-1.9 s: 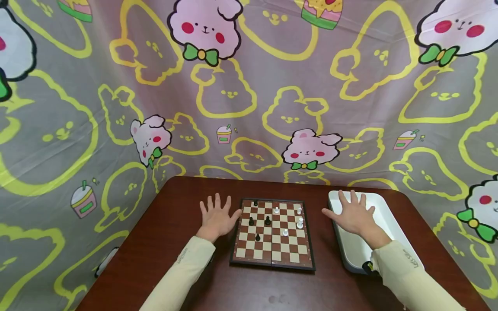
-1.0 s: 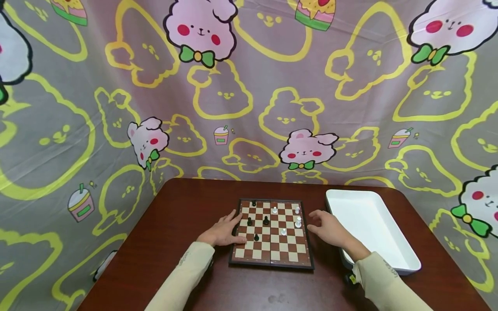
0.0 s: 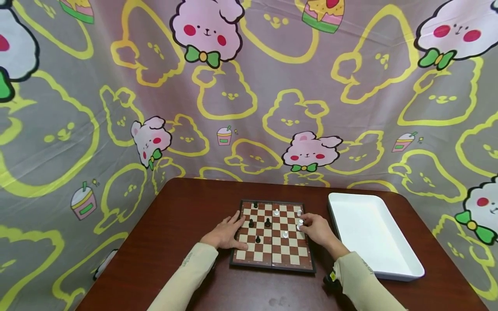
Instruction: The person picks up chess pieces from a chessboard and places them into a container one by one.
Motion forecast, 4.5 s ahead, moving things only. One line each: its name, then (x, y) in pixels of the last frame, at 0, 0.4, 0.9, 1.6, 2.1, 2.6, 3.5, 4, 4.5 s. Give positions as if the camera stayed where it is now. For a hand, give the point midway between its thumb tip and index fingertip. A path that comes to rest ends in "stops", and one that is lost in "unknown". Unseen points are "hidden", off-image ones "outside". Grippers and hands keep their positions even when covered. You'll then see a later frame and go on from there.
tall white chess piece: (300, 224) (300, 225) (300, 225) (313, 212) (339, 202) (346, 207) (342, 217) stops
right hand: (300, 224) (297, 228) (298, 228) (309, 214) (334, 206) (342, 211) (335, 204) (314, 205) (301, 210)

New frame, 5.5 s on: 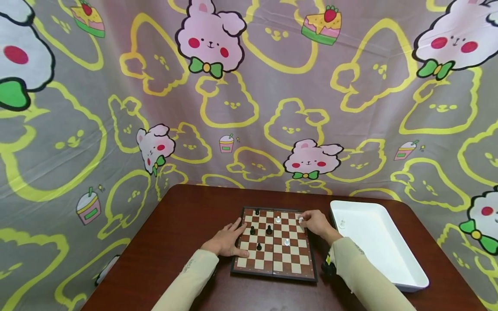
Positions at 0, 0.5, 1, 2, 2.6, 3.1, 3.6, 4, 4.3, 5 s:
small white chess piece: (300, 219) (302, 218) (311, 212) (354, 214) (349, 225) stops
right hand: (300, 223) (300, 219) (309, 212) (351, 216) (353, 216) (334, 211) (310, 215) (295, 226) (288, 237) (284, 243)

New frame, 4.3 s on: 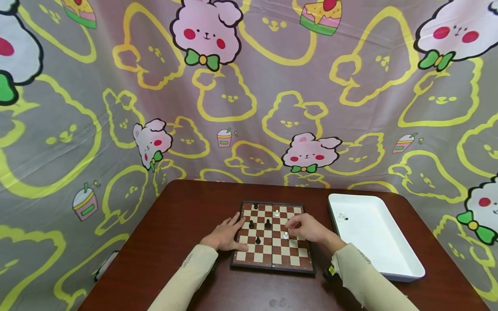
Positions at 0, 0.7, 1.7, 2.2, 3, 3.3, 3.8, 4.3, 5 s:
white chess pawn: (285, 235) (284, 235) (299, 217) (322, 209) (349, 211) (344, 215) stops
right hand: (287, 231) (283, 237) (298, 217) (322, 209) (347, 211) (350, 211) (339, 208) (311, 208) (285, 213)

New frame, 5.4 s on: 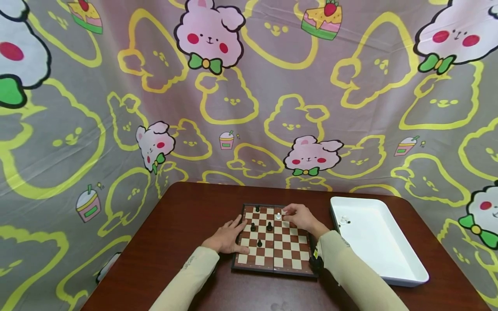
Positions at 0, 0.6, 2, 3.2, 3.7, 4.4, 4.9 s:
white chess piece: (279, 216) (279, 216) (309, 214) (346, 224) stops
right hand: (283, 215) (278, 215) (309, 215) (353, 217) (340, 212) (296, 219) (275, 223)

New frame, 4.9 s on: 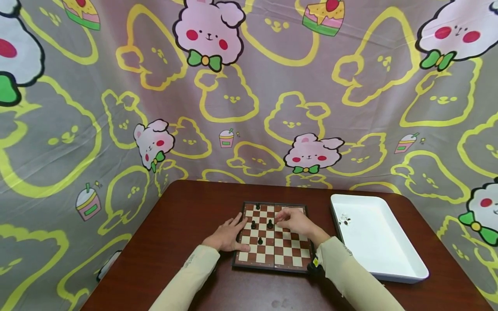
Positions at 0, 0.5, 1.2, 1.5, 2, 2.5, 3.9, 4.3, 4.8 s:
tall black chess piece: (270, 225) (270, 225) (273, 224) (280, 218) (301, 214) (328, 212) (351, 227) stops
right hand: (276, 222) (269, 223) (271, 222) (280, 218) (300, 213) (328, 210) (338, 212) (305, 218) (272, 235)

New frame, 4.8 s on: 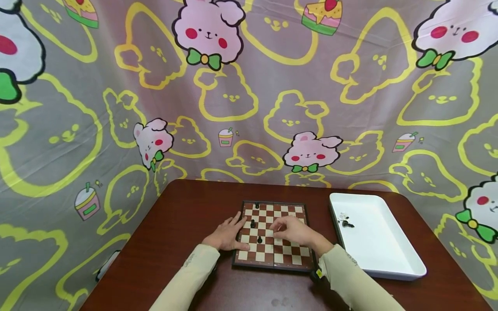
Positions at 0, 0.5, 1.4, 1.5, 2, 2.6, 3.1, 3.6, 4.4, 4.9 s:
black chess pawn: (259, 240) (260, 240) (260, 239) (263, 238) (284, 225) (320, 213) (340, 215) (349, 218) (346, 223) (346, 223)
right hand: (272, 234) (259, 239) (259, 240) (261, 238) (283, 225) (318, 213) (339, 215) (347, 218) (342, 217) (307, 217)

